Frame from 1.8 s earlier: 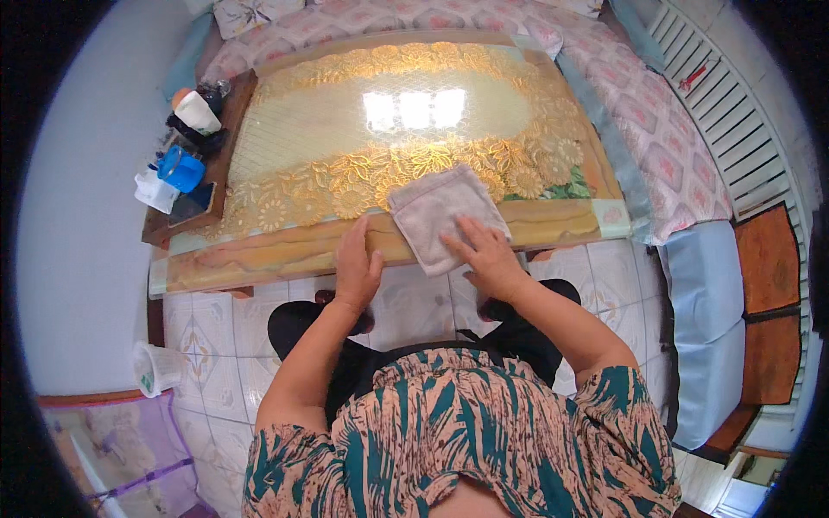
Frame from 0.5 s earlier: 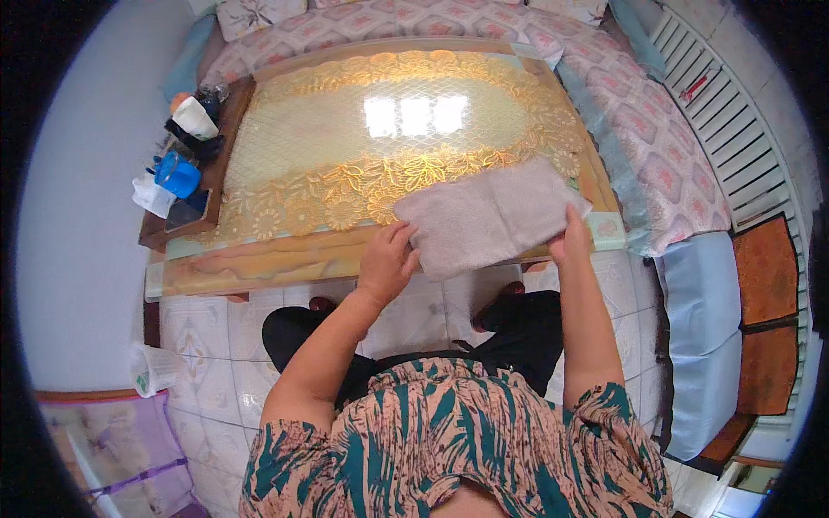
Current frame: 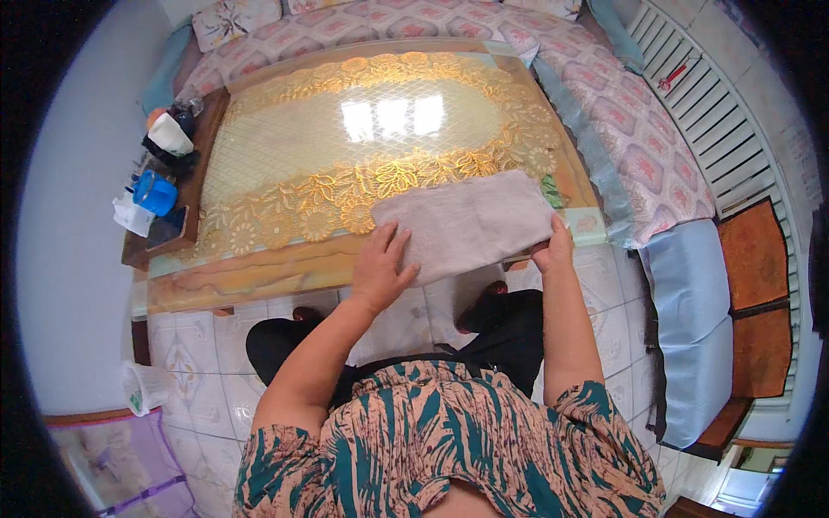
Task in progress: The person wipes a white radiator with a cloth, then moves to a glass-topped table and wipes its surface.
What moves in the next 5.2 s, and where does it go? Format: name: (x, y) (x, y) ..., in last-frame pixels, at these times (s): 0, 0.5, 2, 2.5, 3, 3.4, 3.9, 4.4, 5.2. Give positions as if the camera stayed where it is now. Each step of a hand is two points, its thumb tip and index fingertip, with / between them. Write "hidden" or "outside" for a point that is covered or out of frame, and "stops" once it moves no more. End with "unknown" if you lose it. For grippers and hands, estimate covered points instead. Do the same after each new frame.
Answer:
pale pinkish-gray cloth: (466, 225) (434, 219) (453, 232) (452, 238) (454, 233) (458, 236) stops
left hand: (413, 266)/(406, 232) (414, 269)/(408, 233) (376, 257)/(369, 257) (377, 218)/(367, 218) (372, 204)/(367, 206) (385, 213)/(389, 218) (384, 202)/(386, 205) (380, 204)/(379, 206) (422, 241)/(401, 207)
right hand: (554, 210)/(543, 207) (419, 258)/(413, 218) (536, 228)/(549, 216) (518, 213)/(528, 210) (518, 199)/(523, 194) (532, 221)/(542, 212) (546, 213)/(547, 210) stops

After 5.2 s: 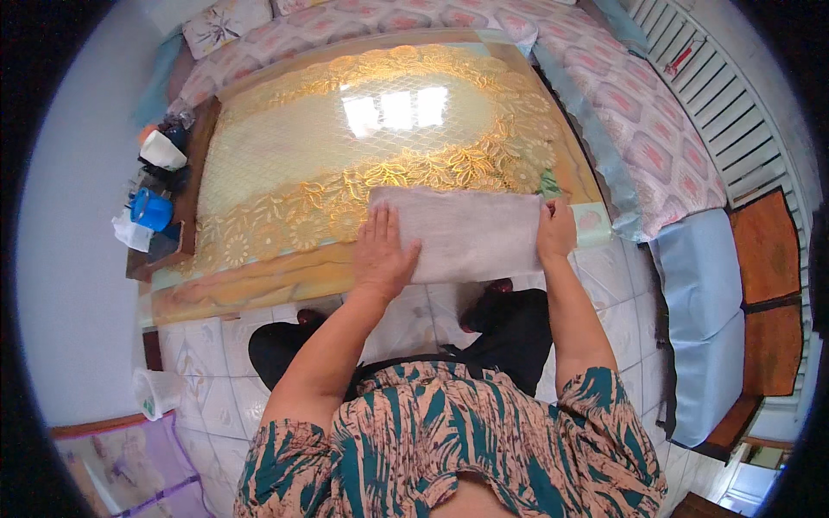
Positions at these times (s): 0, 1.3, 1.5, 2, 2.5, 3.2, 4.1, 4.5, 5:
pale pinkish-gray cloth: (456, 236) (459, 234) (456, 234) (455, 236) (460, 232) (445, 225) (420, 222) (415, 221) (409, 227)
left hand: (415, 243)/(392, 209) (427, 237)/(417, 200) (427, 238)/(416, 202) (428, 238)/(417, 202) (451, 236)/(443, 200) (462, 241)/(459, 207) (455, 246)/(457, 219) (449, 253)/(452, 228) (425, 308)/(430, 276)
right hand: (544, 207)/(548, 204) (433, 239)/(444, 202) (451, 229)/(470, 193) (534, 261)/(564, 248) (538, 254)/(537, 253) (503, 204)/(510, 194) (377, 245)/(381, 231) (376, 239)/(378, 226) (370, 247)/(381, 233)

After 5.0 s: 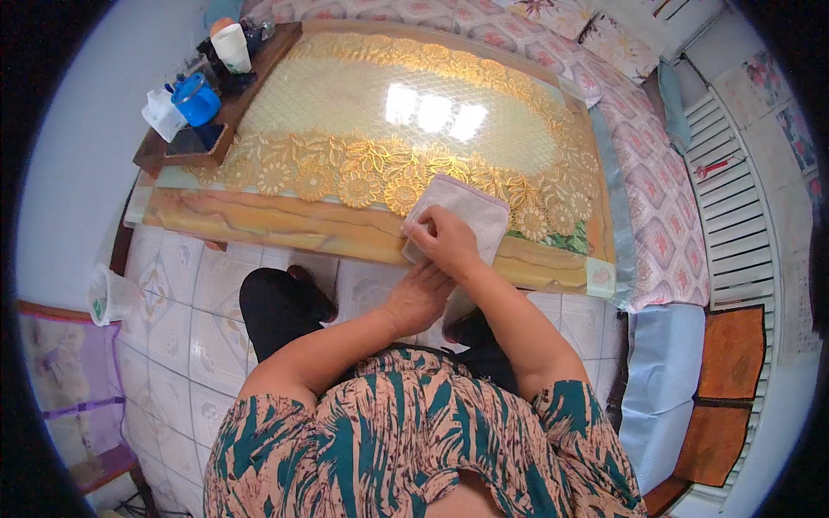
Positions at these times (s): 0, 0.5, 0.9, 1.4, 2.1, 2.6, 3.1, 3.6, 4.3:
pale pinkish-gray cloth: (459, 224) (458, 231) (461, 229) (463, 229) (462, 230) (444, 220) (422, 218) (428, 213) (479, 230)
left hand: (443, 303)/(460, 275) (449, 313)/(468, 295) (415, 254)/(427, 238) (415, 269)/(425, 254) (414, 270)/(425, 250) (400, 221)/(403, 205) (391, 225)/(387, 203) (350, 186)/(347, 159) (330, 201)/(324, 181)
right hand: (417, 228)/(429, 219) (463, 240)/(491, 208) (455, 270)/(476, 234) (478, 282)/(480, 271) (471, 282)/(475, 272) (436, 262)/(444, 247) (409, 253)/(408, 241) (469, 229)/(482, 211) (515, 241)/(529, 236)

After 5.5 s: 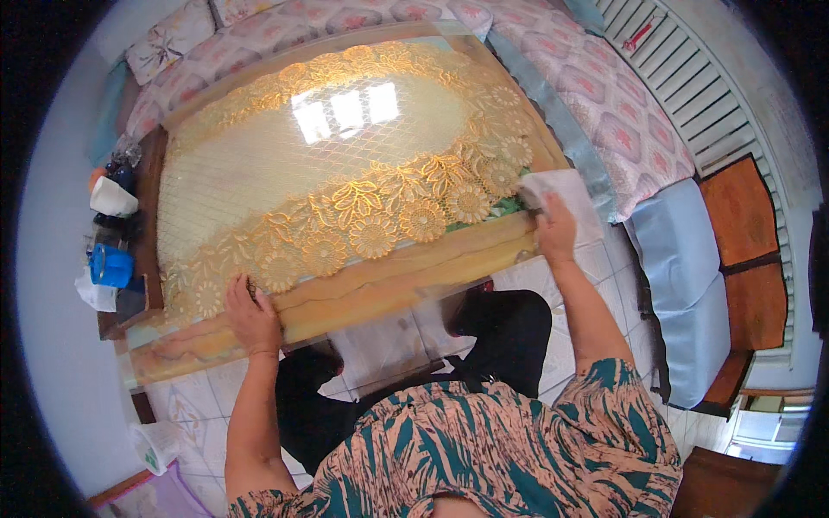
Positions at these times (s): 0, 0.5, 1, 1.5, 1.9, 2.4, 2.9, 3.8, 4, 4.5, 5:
pale pinkish-gray cloth: (561, 208) (351, 242) (553, 178) (543, 187) (552, 187) (315, 214) (433, 82) (488, 194) (573, 200) (397, 264) (504, 167)
left hand: (258, 295)/(243, 277) (252, 294)/(237, 277) (256, 296)/(241, 278) (259, 299)/(243, 281) (262, 296)/(246, 278) (260, 301)/(245, 282) (256, 310)/(239, 294) (249, 300)/(234, 282) (256, 292)/(243, 275) (262, 286)/(247, 270) (268, 288)/(250, 273)
right hand: (538, 219)/(543, 194) (333, 293)/(322, 252) (524, 183)/(539, 158) (522, 214)/(529, 182) (537, 201)/(541, 175) (306, 246)/(288, 232) (420, 93)/(413, 76) (487, 226)/(473, 198) (560, 223)/(561, 195) (408, 298)/(385, 281) (491, 189)/(487, 159)

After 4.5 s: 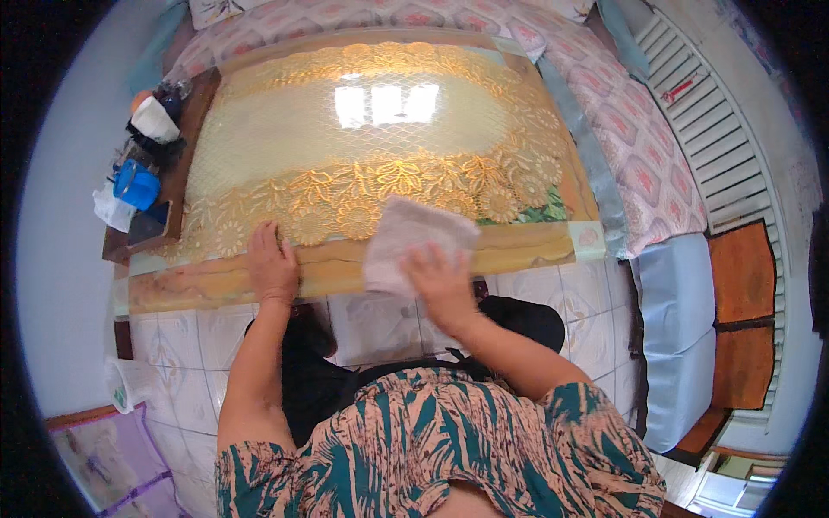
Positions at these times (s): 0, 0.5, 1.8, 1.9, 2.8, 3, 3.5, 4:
pale pinkish-gray cloth: (420, 247) (532, 182) (353, 247) (330, 255) (328, 256) (303, 248) stops
left hand: (284, 242)/(273, 223) (290, 245)/(276, 226) (282, 260)/(277, 252) (289, 265)/(279, 253) (296, 246)/(280, 224) (294, 244)/(278, 221) (324, 279)/(318, 272) (330, 278)/(330, 265)
right hand: (424, 282)/(406, 261) (516, 200)/(518, 171) (329, 267)/(329, 240) (305, 263)/(311, 242) (475, 216)/(485, 197) stops

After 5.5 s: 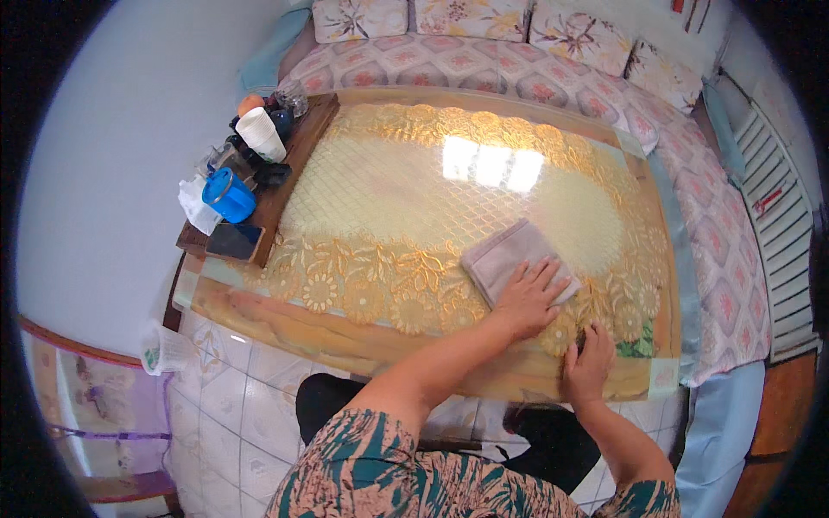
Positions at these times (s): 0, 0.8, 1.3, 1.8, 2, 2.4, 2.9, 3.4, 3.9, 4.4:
pale pinkish-gray cloth: (518, 265) (330, 196) (480, 325) (315, 290) (309, 264) (318, 208) (423, 264) (261, 313) (203, 285) (192, 283)
left hand: (555, 310)/(566, 277) (363, 195)/(358, 173) (508, 368)/(523, 334) (359, 295)/(339, 265) (353, 260)/(330, 234) (352, 205)/(336, 183) (464, 294)/(465, 259) (293, 312)/(276, 286) (221, 275)/(208, 262) (206, 269)/(195, 256)
right hand: (574, 348)/(589, 328) (582, 354)/(595, 333) (584, 338)/(597, 320) (482, 332)/(492, 298) (477, 339)/(490, 301) (474, 349)/(488, 310) (483, 335)/(492, 299) (492, 330)/(497, 297) (502, 336)/(504, 302) (499, 341)/(504, 306)

